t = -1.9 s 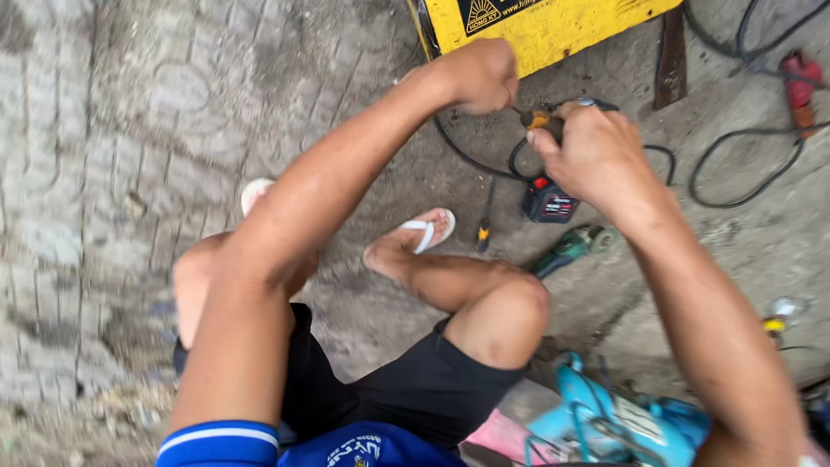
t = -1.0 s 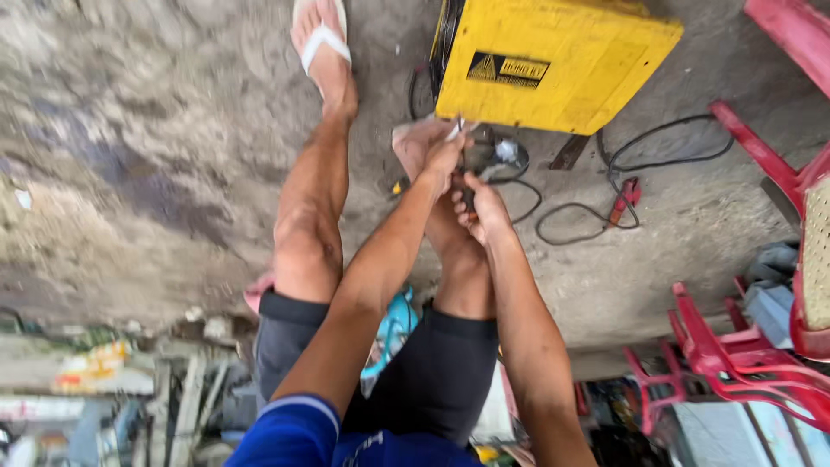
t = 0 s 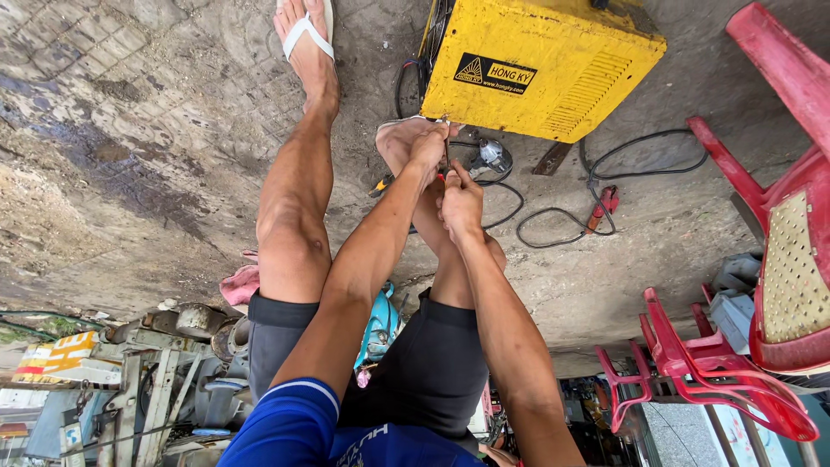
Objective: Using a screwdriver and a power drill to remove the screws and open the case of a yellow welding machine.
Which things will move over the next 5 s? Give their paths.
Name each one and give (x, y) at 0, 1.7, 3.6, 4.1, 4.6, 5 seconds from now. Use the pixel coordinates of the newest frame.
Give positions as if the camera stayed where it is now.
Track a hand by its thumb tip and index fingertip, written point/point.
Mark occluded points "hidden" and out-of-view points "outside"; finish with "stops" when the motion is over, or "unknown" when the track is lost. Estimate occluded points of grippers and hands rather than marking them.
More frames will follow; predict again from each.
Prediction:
left hand: (456, 110)/(463, 117) (388, 43)/(363, 33) (454, 129)/(455, 145) (446, 126)/(447, 147) (450, 124)/(447, 140) (448, 124)/(457, 135)
right hand: (455, 173)/(452, 160) (456, 179)/(447, 180) (451, 194)/(438, 185) (440, 194)/(431, 175) (420, 205)/(428, 188) (433, 207)/(431, 199)

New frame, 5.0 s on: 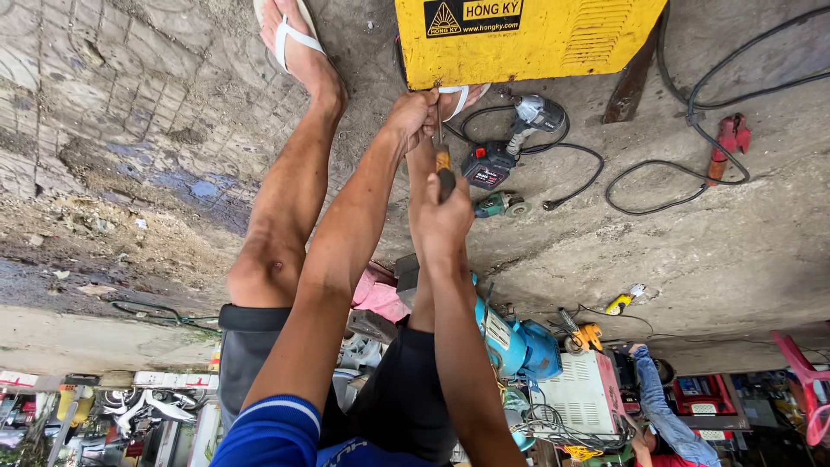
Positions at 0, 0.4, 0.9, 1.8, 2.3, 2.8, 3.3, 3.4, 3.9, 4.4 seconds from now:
orange and black screwdriver: (442, 158) (443, 156) (444, 145) (449, 150) (442, 153) (475, 191) (487, 190) stops
left hand: (444, 86)/(456, 96) outside (449, 75)/(434, 95) (443, 79)/(464, 93) (441, 81)/(463, 91) (441, 74)/(445, 85) (436, 69)/(441, 88) (433, 69)/(442, 85) (427, 69)/(433, 89) (427, 75)/(437, 87)
right hand: (439, 185)/(437, 176) (440, 182)/(444, 174) (427, 185)/(445, 160) (439, 183)/(448, 163) (428, 186)/(440, 167) (472, 222)/(470, 206) (486, 220)/(489, 203) stops

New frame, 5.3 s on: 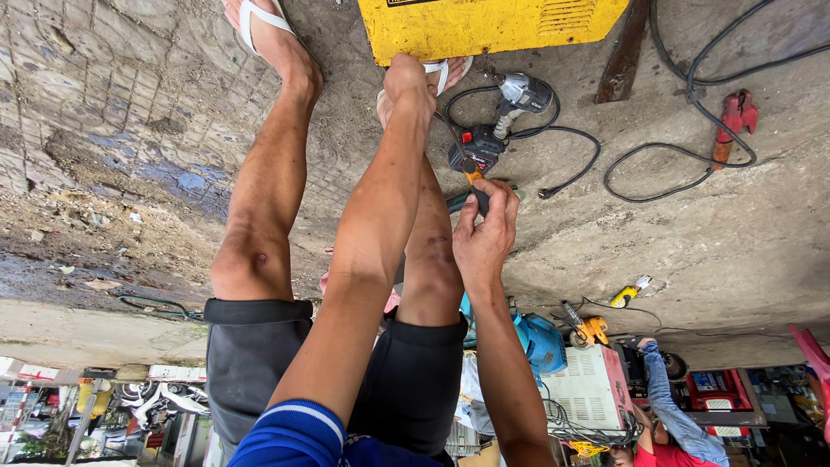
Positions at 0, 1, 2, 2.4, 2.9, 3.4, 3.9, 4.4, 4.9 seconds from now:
orange and black screwdriver: (472, 175) (471, 176) (468, 177) (463, 211) (395, 364) (383, 298) (456, 132) (398, 151) (398, 151)
left hand: (407, 71)/(409, 69) (397, 51)/(418, 77) (416, 65)/(425, 86) (366, 187)/(382, 179) (228, 321)/(192, 317) (233, 311)/(219, 300) (433, 110)/(419, 117) (322, 2)/(320, 2) (266, 56)/(273, 67)
right hand: (476, 206)/(481, 188) (474, 205)/(479, 187) (470, 208)/(476, 189) (472, 233)/(476, 227) (378, 356)/(399, 339) (380, 304)/(385, 288) (448, 130)/(464, 131) (515, 69)/(514, 70) unknown

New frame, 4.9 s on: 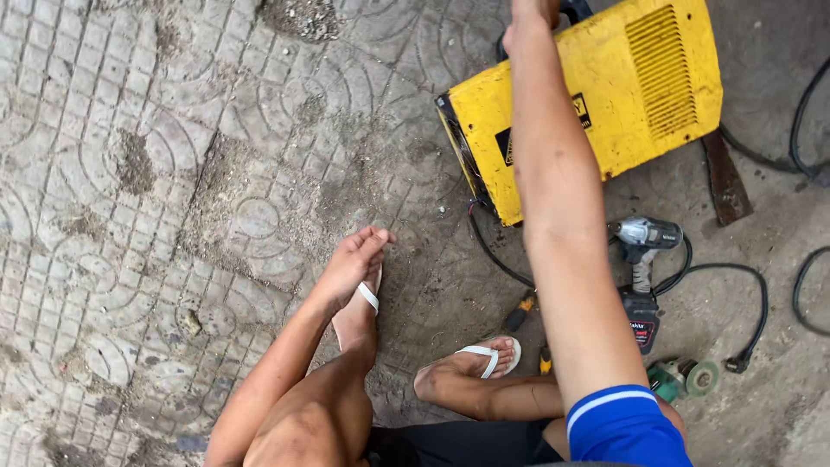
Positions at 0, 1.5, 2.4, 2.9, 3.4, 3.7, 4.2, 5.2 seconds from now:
yellow welding machine: hidden (520, 187) (478, 173) (475, 171) (473, 258) (533, 330) (544, 304) hidden
rusty metal plate: (726, 182) (726, 182) (726, 182) (726, 182) (726, 182) (726, 182) (396, 133) (265, 142)
thick black welding cable: hidden (413, 180) (413, 180) (413, 180) (413, 180) (413, 180) (358, 145) (246, 133)
left hand: (390, 239)/(395, 250) (312, 131)/(325, 138) (304, 117)/(311, 132) (315, 154)/(324, 156) (294, 147)/(298, 180) (451, 178)/(408, 166) (402, 130)/(384, 125) (256, 131)/(252, 151)

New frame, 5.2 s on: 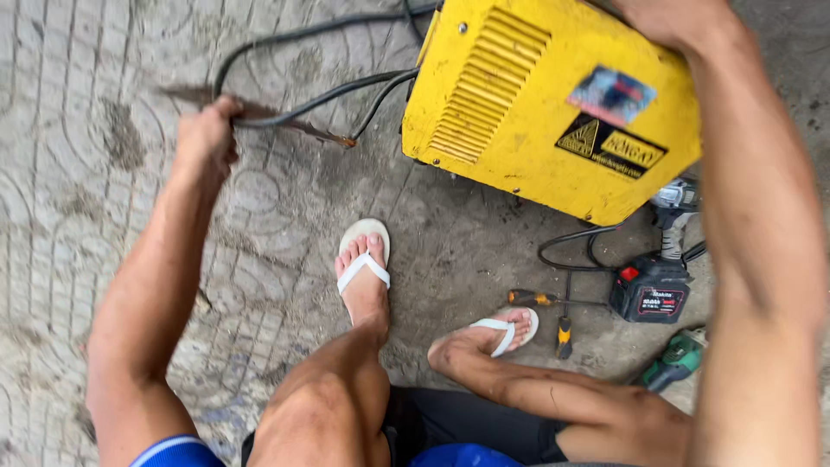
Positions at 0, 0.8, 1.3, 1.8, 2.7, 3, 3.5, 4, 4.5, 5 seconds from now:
grey cordless power drill: (668, 246) (668, 246) (668, 246) (738, 310) (691, 333) (543, 237) (445, 216) (440, 203) (394, 131) (319, 60)
rusty metal plate: (253, 113) (256, 92) stops
thick black welding cable: (227, 104) (217, 67) stops
left hand: (242, 100)/(240, 123) (355, 228)/(352, 208) (581, 303)/(533, 320) (460, 313)/(363, 393) (475, 196)/(465, 192) (441, 178)/(442, 160) (453, 174)/(458, 163) (450, 176)/(456, 164) (448, 182)/(442, 156) (449, 177)/(445, 153)

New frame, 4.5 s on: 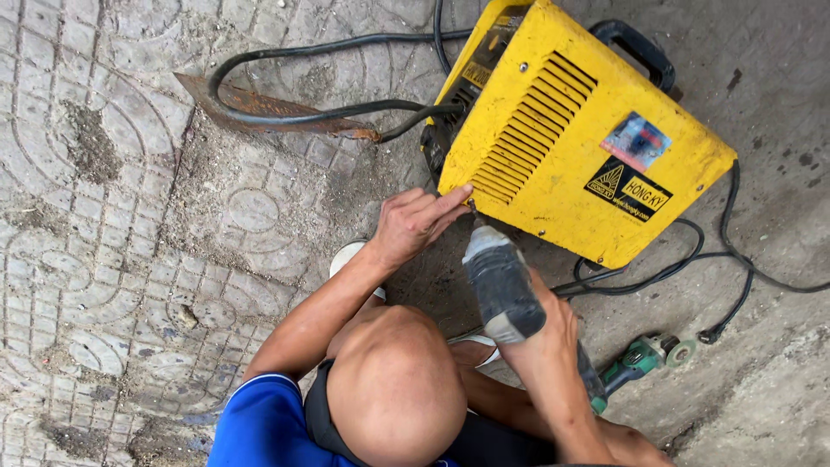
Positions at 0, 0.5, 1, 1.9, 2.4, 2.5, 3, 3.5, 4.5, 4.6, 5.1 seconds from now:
grey cordless power drill: (512, 298) (517, 298) (529, 295) (543, 315) (532, 306) (534, 301) (644, 344) (620, 341) (612, 323) (616, 324) (626, 323)
left hand: (466, 214)/(466, 193) (469, 211)/(471, 193) (466, 212)/(475, 194) (476, 205)/(485, 193) (466, 203)/(480, 196) (466, 198)/(475, 192) (477, 193)/(475, 191) (520, 259)/(515, 251) (547, 226)/(551, 221) stops
right hand: (496, 307)/(512, 281) (497, 317)/(531, 279) (518, 312)/(537, 298) (509, 307)/(533, 285) (495, 313)/(515, 273) (494, 310)/(515, 277) (591, 314)/(607, 279) (576, 311)/(593, 284) (583, 313)/(592, 282) (587, 314)/(593, 279) (589, 310)/(599, 265)

